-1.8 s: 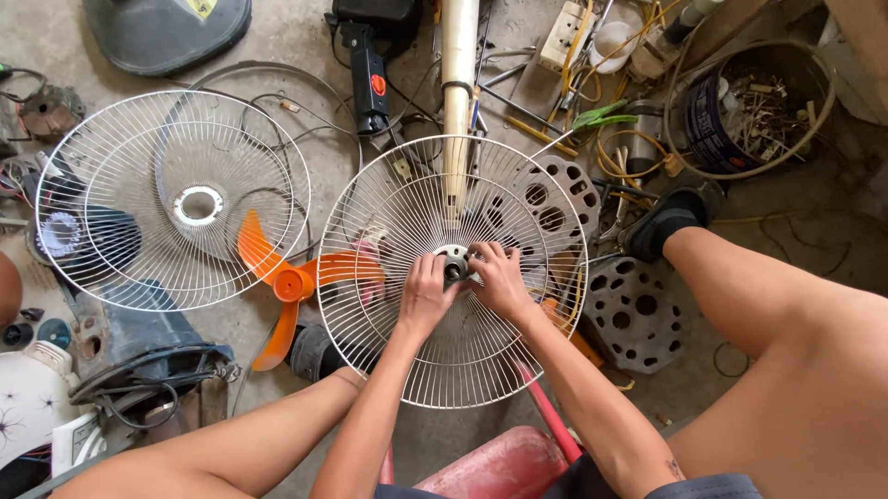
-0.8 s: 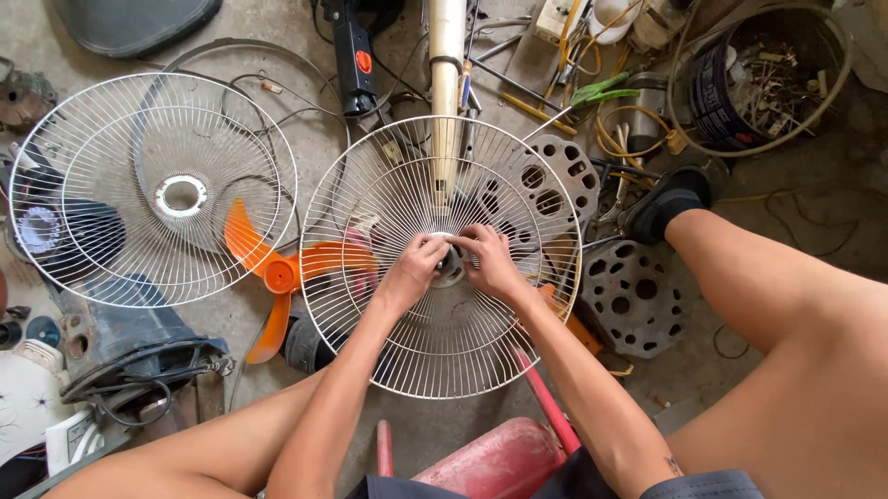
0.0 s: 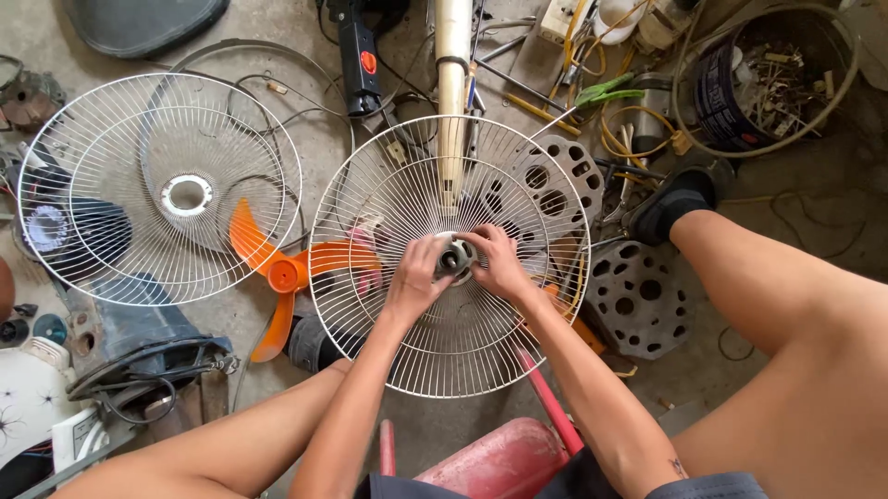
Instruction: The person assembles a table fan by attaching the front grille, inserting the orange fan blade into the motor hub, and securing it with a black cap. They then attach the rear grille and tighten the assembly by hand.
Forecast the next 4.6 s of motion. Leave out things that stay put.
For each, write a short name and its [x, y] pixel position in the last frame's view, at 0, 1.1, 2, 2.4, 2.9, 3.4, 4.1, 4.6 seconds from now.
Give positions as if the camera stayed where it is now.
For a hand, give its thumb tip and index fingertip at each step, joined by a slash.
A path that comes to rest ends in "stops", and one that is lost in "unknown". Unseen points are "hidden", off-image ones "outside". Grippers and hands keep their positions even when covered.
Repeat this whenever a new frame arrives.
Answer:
left hand: [450, 279]/[446, 236] [420, 272]/[422, 254] [431, 271]/[429, 240] [447, 303]/[435, 225] [449, 300]/[430, 225] [445, 288]/[432, 222] [431, 293]/[411, 238] [297, 268]/[254, 266]
right hand: [475, 267]/[458, 235] [463, 278]/[442, 227] [450, 277]/[450, 240] [448, 277]/[440, 242] [434, 267]/[442, 243] [429, 259]/[444, 239] [431, 266]/[445, 230] [438, 267]/[448, 231]

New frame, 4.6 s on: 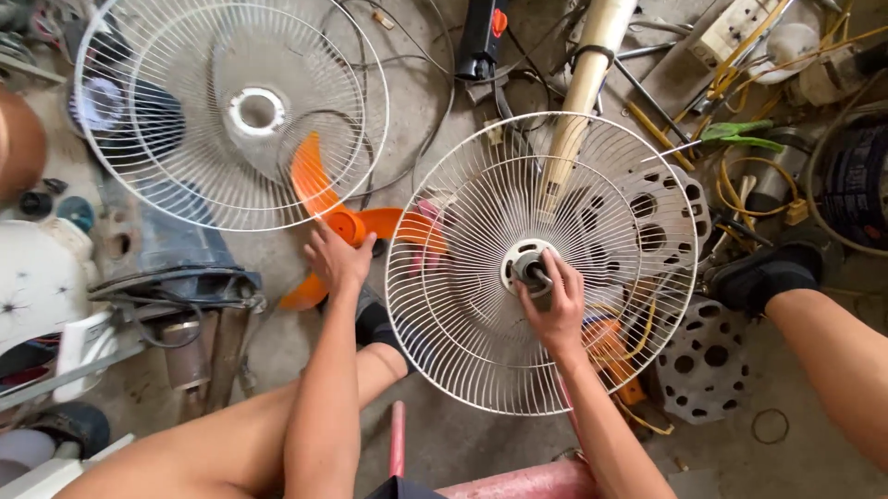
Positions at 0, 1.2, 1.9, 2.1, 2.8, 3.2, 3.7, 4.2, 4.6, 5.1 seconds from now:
orange three-blade fan propeller: [343, 229] [287, 288] [432, 341] [531, 357] [535, 298] [532, 288] [540, 292] [546, 291] stops
dark grey locking nut: [533, 272] [548, 291] hidden hidden hidden hidden hidden hidden hidden hidden
left hand: [367, 237]/[325, 223] [321, 277]/[296, 281] [478, 361]/[425, 284] [551, 383]/[528, 293] [542, 326]/[533, 259] [539, 318]/[526, 250] [543, 324]/[545, 256] [546, 320]/[548, 257] [551, 320]/[550, 258] [555, 317]/[554, 254]
right hand: [522, 283]/[549, 251] [547, 327]/[557, 268] [619, 351]/[613, 318] [666, 376]/[662, 334] [593, 386]/[588, 323] [567, 385]/[564, 313] [562, 337]/[565, 321] [565, 338]/[563, 332] [572, 330]/[575, 333] [577, 335]/[577, 334]

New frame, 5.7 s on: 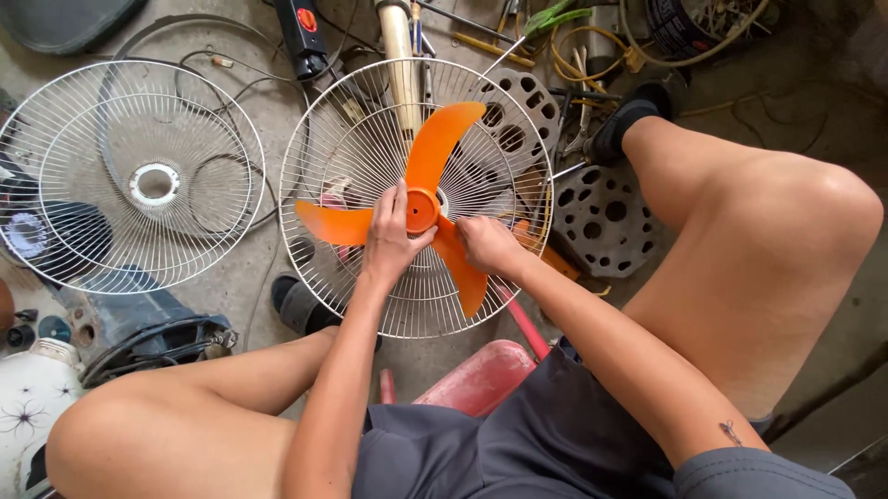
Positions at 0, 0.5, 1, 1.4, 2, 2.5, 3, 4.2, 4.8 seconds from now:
orange three-blade fan propeller: [418, 211] [420, 214] [411, 213] [384, 213] [386, 217] [373, 215] [364, 208] [360, 207] [358, 213]
cream fan with attached white wire grille: [418, 201] [418, 201] [420, 203] [407, 204] [404, 208] [397, 204] [393, 189] [400, 193] [402, 191]
left hand: [432, 230]/[399, 178] [433, 240]/[403, 180] [429, 237]/[397, 182] [402, 232]/[368, 176] [384, 210]/[369, 195] [379, 212]/[357, 200] [363, 203]/[356, 191] [361, 199]/[363, 198] [359, 205]/[359, 203]
right hand: [467, 242]/[464, 236] [465, 247]/[463, 244] [548, 184]/[584, 158] [508, 192]/[510, 177] [487, 184]/[501, 170] [489, 185]/[489, 188] [439, 174]/[460, 180] [453, 167]/[471, 179] [458, 164]/[476, 178]

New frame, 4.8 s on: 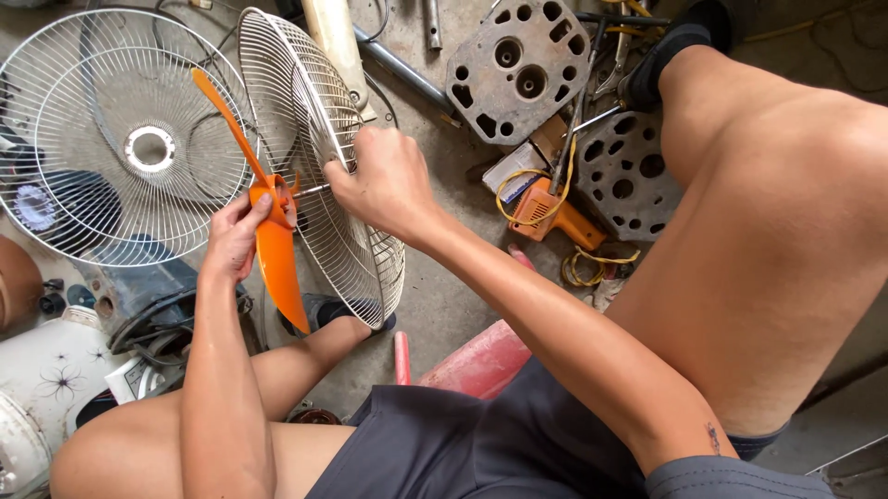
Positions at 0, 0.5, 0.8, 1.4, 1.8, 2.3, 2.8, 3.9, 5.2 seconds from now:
orange three-blade fan propeller: [272, 202] [274, 200] [278, 199] [298, 205] [327, 205] [348, 189] [358, 189] [360, 180] [362, 177]
cream fan with attached white wire grille: [326, 172] [325, 172] [327, 172] [332, 186] [347, 188] [387, 170] [396, 168] [383, 164] [378, 160]
left hand: [267, 196]/[278, 189] [271, 192]/[281, 186] [277, 191]/[281, 183] [327, 202]/[281, 185] [356, 208]/[304, 180] [360, 211]/[371, 171] [360, 213]/[338, 153] [348, 175]/[344, 145] [372, 203]/[358, 151]
right hand: [333, 157]/[367, 169] [331, 159]/[360, 171] [335, 159]/[364, 174] [405, 166]/[412, 158] [456, 149]/[454, 149] [519, 140]/[535, 127] [530, 136]/[537, 137] [557, 104]/[531, 143] [551, 102]/[534, 146]

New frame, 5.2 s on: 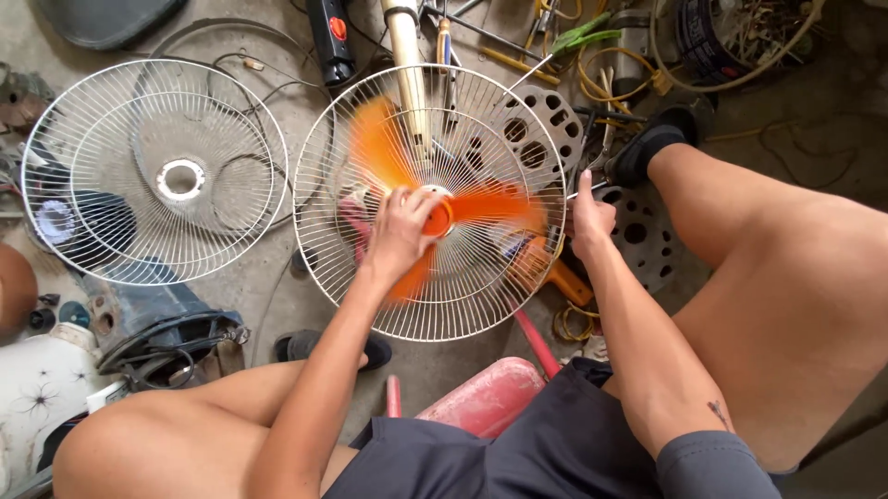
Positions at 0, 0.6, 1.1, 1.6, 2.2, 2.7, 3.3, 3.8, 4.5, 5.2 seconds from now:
left hand: [434, 238]/[434, 192] [432, 247]/[427, 209] [435, 236]/[408, 217] [432, 218]/[419, 198] [459, 243]/[458, 231] [443, 241]/[413, 206] [438, 242]/[411, 204] [428, 247]/[410, 210] [441, 243]/[402, 225] [436, 244]/[414, 200]
right hand: [585, 173]/[566, 206] [553, 172]/[552, 212] [554, 171]/[556, 190] [561, 176]/[566, 193] [559, 175]/[562, 194] [559, 176]/[566, 195] [556, 177]/[557, 196] [551, 177]/[552, 197] [554, 175]/[560, 194] [555, 177]/[562, 198]

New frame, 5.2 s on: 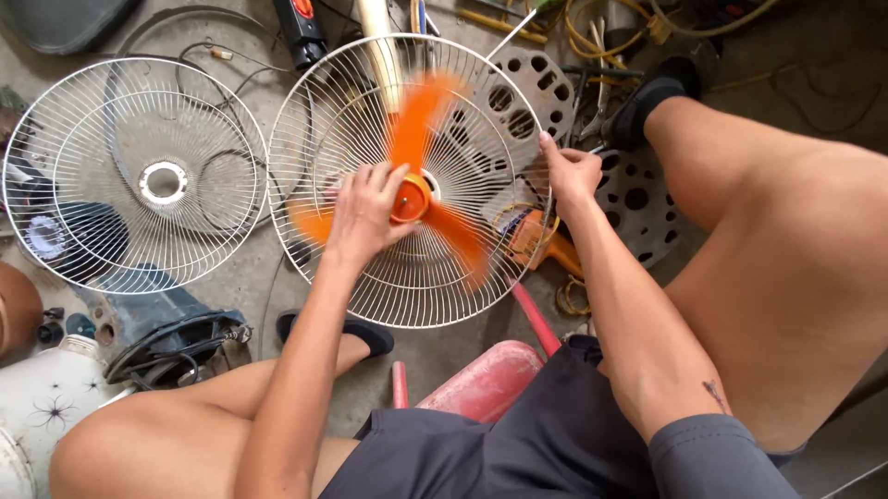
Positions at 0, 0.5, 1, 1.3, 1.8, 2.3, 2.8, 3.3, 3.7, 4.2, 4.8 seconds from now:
cream fan with attached white wire grille: [412, 184] [411, 186] [413, 191] [412, 193] [418, 196] [427, 207] [422, 199] [420, 200] [414, 200] [417, 201] [412, 194]
left hand: [422, 219]/[395, 176] [403, 227]/[394, 175] [399, 229]/[400, 176] [419, 216]/[385, 210] [394, 204]/[419, 173] [429, 233]/[430, 175] [407, 169]/[380, 159] [395, 212]/[375, 186] [424, 231]/[394, 177] [423, 235]/[403, 183] [412, 220]/[435, 204]

